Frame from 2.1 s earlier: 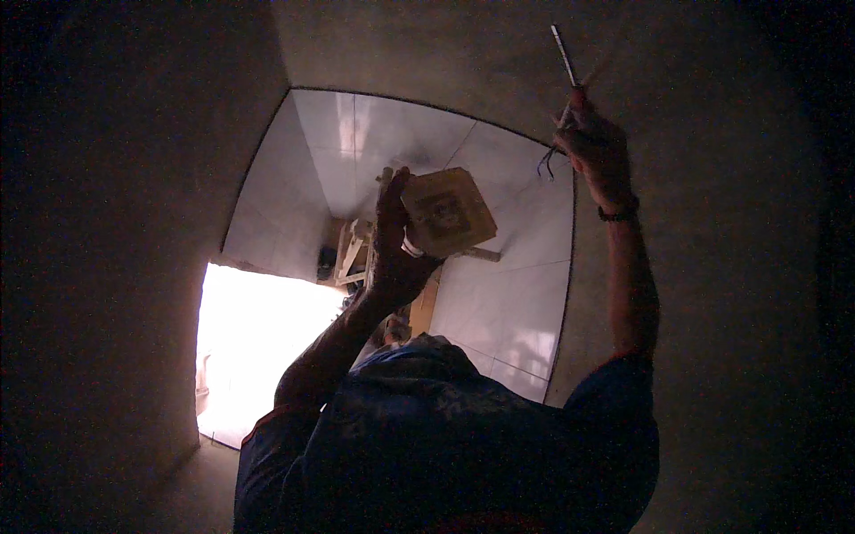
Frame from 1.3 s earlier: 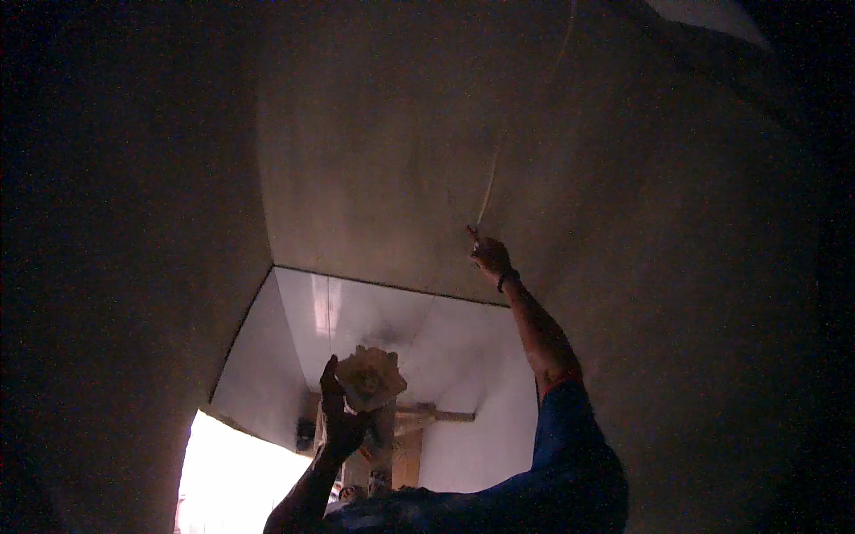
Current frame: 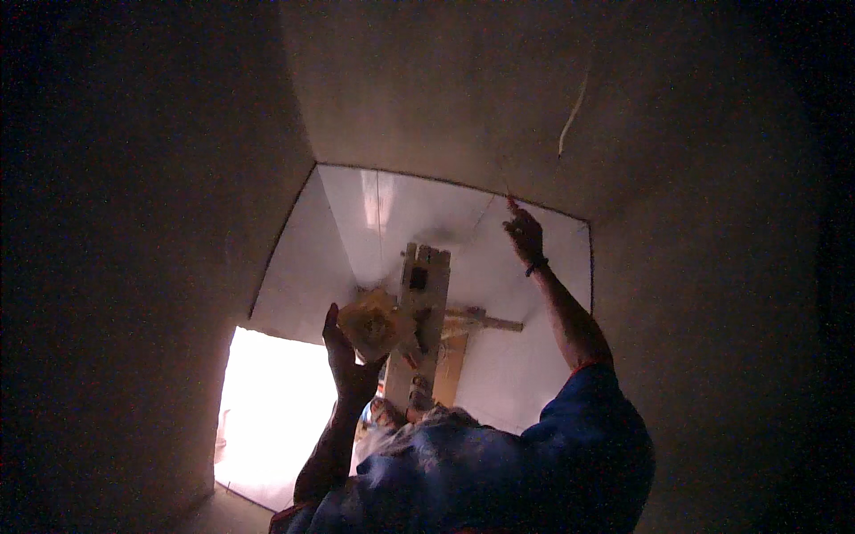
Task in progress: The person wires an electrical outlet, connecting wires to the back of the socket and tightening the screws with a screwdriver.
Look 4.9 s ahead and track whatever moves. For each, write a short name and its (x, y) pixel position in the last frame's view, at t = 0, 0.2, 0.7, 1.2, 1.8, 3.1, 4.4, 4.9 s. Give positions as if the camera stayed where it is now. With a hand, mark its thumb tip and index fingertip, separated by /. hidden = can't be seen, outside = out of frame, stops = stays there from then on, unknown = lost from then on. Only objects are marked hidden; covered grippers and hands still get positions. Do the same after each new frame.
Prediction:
square cream lamp socket with white bulb: (373, 324) (381, 327) (373, 329) (372, 350) (373, 341) (379, 373) (383, 371) (391, 372)
screwdriver: (512, 203) (483, 261) (489, 369) (463, 361) (446, 343) hidden hidden hidden
left hand: (395, 347)/(336, 307) (395, 352)/(338, 313) (391, 347)/(336, 318) (382, 361)/(345, 340) (380, 352)/(359, 331) (385, 384)/(365, 368) (386, 376)/(371, 364) (384, 378)/(381, 362)
right hand: (507, 224)/(512, 203) (485, 288)/(489, 274) (493, 376)/(496, 380) (459, 367)/(464, 372) (442, 338)/(448, 338) (399, 361)/(397, 357) (394, 364)/(391, 361) (402, 363)/(398, 362)

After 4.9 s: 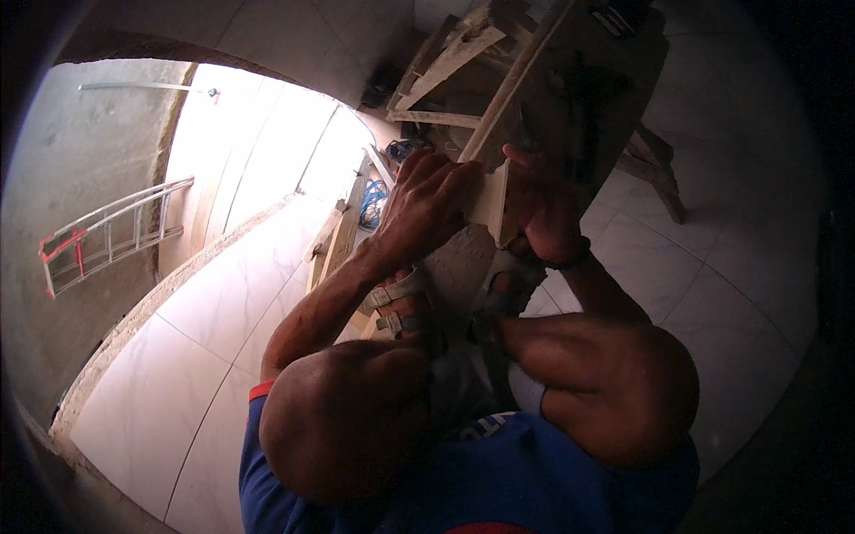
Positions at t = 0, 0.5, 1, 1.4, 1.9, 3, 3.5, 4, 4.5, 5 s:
square cream lamp socket with white bulb: (492, 200) (518, 215) (508, 220) (524, 219) (488, 216) (487, 214) (499, 213) (510, 215) (509, 217) (510, 222)
left hand: (466, 216)/(483, 163) (486, 222)/(513, 179) (509, 239)/(526, 197) (494, 230)/(509, 191) (470, 260)/(459, 180) (478, 262)/(468, 186) (488, 256)/(484, 189) (493, 254)/(488, 190) (498, 245)/(489, 190) (495, 245)/(494, 196)
right hand: (528, 183)/(511, 175) (512, 180)/(500, 168) (493, 206)/(486, 189) (516, 195)/(508, 177) (515, 187)/(504, 175) (542, 187)/(538, 179) (544, 187)/(539, 180) (542, 203)/(540, 195) (521, 217)/(520, 210) (524, 222)/(525, 217)

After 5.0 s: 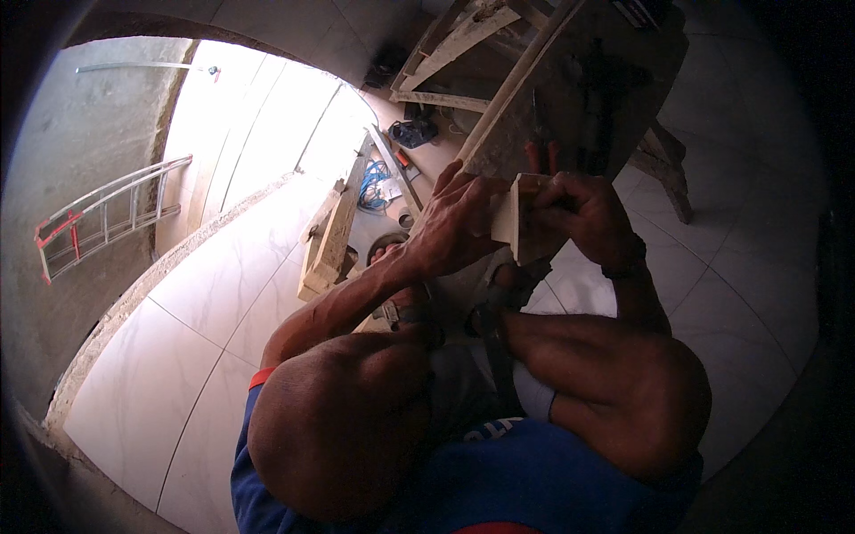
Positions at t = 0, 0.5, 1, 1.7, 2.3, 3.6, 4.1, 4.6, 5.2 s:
square cream lamp socket with white bulb: (522, 216) (528, 226) (527, 220) (515, 219) (515, 242) (335, 325) (375, 322) (416, 313) (450, 306)
left hand: (504, 240)/(507, 186) (498, 234)/(517, 193) (510, 250)/(513, 187) (493, 257)/(499, 163) (499, 276)/(500, 214) (313, 346)/(339, 304) (349, 350)/(378, 302) (392, 340)/(419, 283) (423, 332)/(449, 272)
right hand: (537, 217)/(539, 211) (545, 218)/(548, 212) (546, 221)/(548, 212) (554, 211)/(551, 200) (534, 233)/(533, 225) (350, 322)/(347, 313) (396, 315)/(390, 307) (433, 310)/(430, 304) (466, 299)/(462, 291)

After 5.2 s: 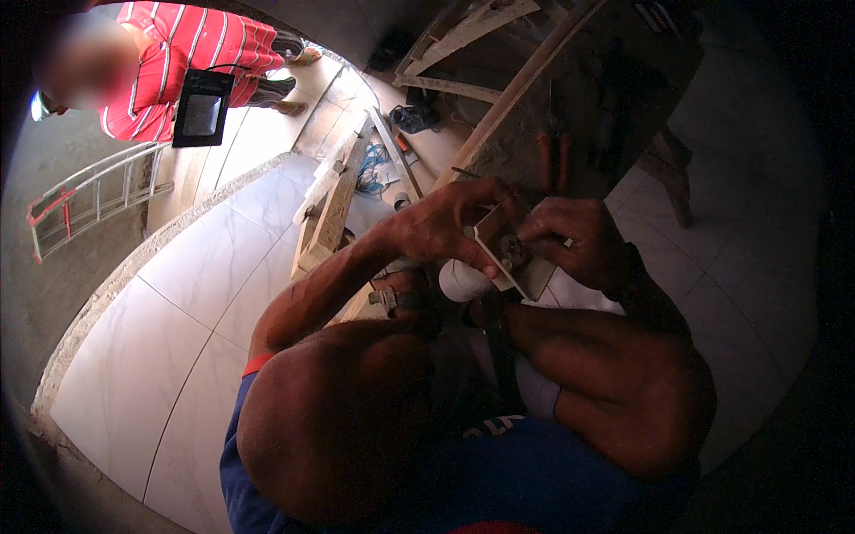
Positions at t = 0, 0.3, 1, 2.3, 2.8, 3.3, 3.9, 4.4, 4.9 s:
square cream lamp socket with white bulb: (512, 252) (512, 255) (491, 260) (515, 233) (517, 226) (523, 225) (532, 229) (516, 227) (520, 235)
left hand: (486, 281)/(508, 218) (488, 254)/(505, 214) (451, 377)/(460, 343) (501, 268)/(511, 204) (509, 262)/(514, 203) (500, 255)/(514, 212) (501, 252)/(518, 216) (495, 251)/(516, 215) (497, 265)/(511, 216)
right hand: (526, 245)/(524, 236) (537, 251)/(528, 247) (513, 253)/(513, 248) (531, 219)/(534, 212) (531, 216)/(536, 210) (541, 222)/(538, 207) (546, 231)/(543, 220) stops

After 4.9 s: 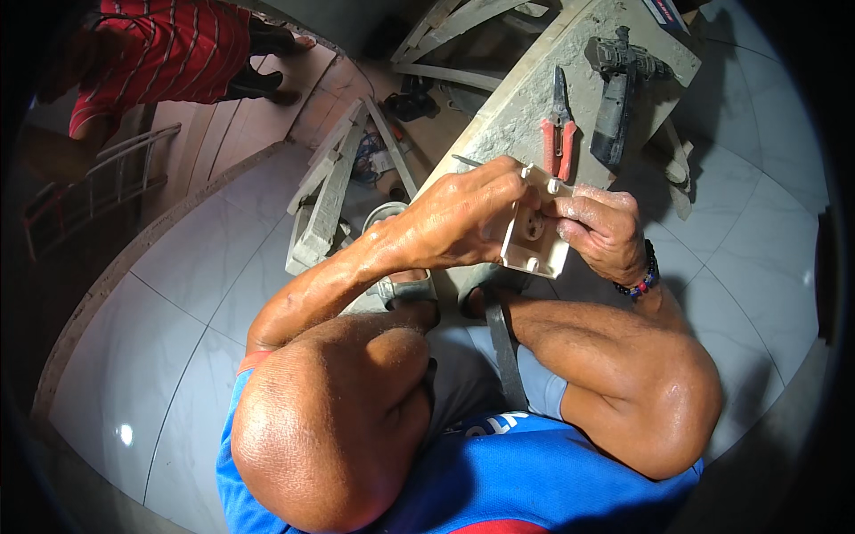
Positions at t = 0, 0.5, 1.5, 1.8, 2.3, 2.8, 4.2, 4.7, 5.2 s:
square cream lamp socket with white bulb: (536, 223) (527, 235) (522, 240) (527, 222) (541, 202) (534, 199) (542, 214) (544, 207) (538, 204)
left hand: (509, 254)/(527, 203) (508, 277)/(532, 205) (497, 279)/(535, 181) (509, 255)/(538, 167) (524, 241)/(551, 164) (512, 220)/(552, 166) (518, 232)/(544, 195) (522, 224)/(543, 190) (511, 238)/(518, 178)
right hand: (558, 221)/(554, 207) (559, 234)/(550, 223) (539, 234)/(543, 223) (547, 211)/(552, 204) (555, 200)/(557, 186) (557, 195)/(554, 179) (566, 203)/(558, 190) (560, 200)/(554, 192) (559, 204)/(564, 195)

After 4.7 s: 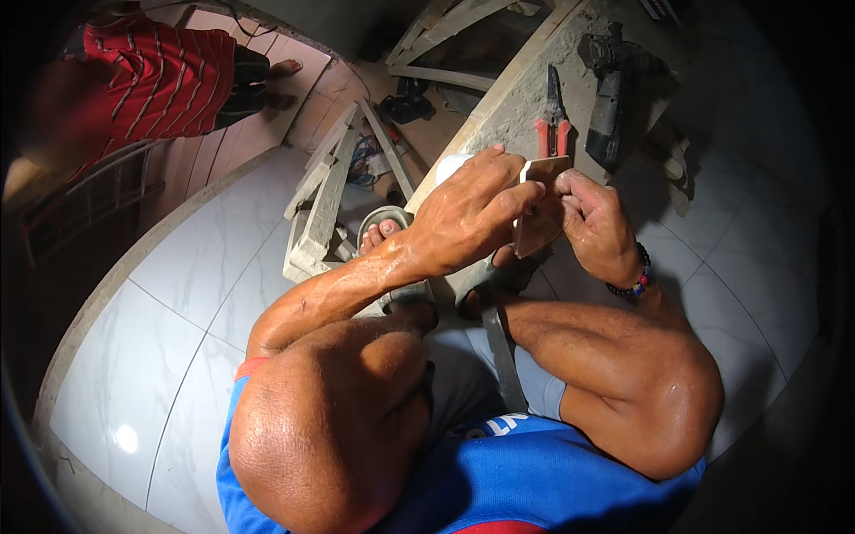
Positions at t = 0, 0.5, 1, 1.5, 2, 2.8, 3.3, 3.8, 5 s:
square cream lamp socket with white bulb: (540, 206) (533, 203) (548, 214) (534, 224) (540, 242) (547, 249) (550, 249) (538, 250) (544, 232)
left hand: (517, 223)/(538, 188) (506, 238)/(512, 176) (508, 237)/(531, 203) (508, 250)/(537, 213) (502, 264)/(541, 224) (512, 284)/(536, 212) (504, 275)/(537, 213) (499, 277)/(533, 216) (515, 247)/(536, 216)
right hand: (556, 199)/(549, 191) (555, 203)/(559, 193) (556, 207)/(564, 203) (556, 219)/(570, 216) (557, 237)/(574, 229) (560, 244)/(572, 232) (558, 245)/(565, 234) (553, 250)/(557, 229) (571, 224)/(566, 211)

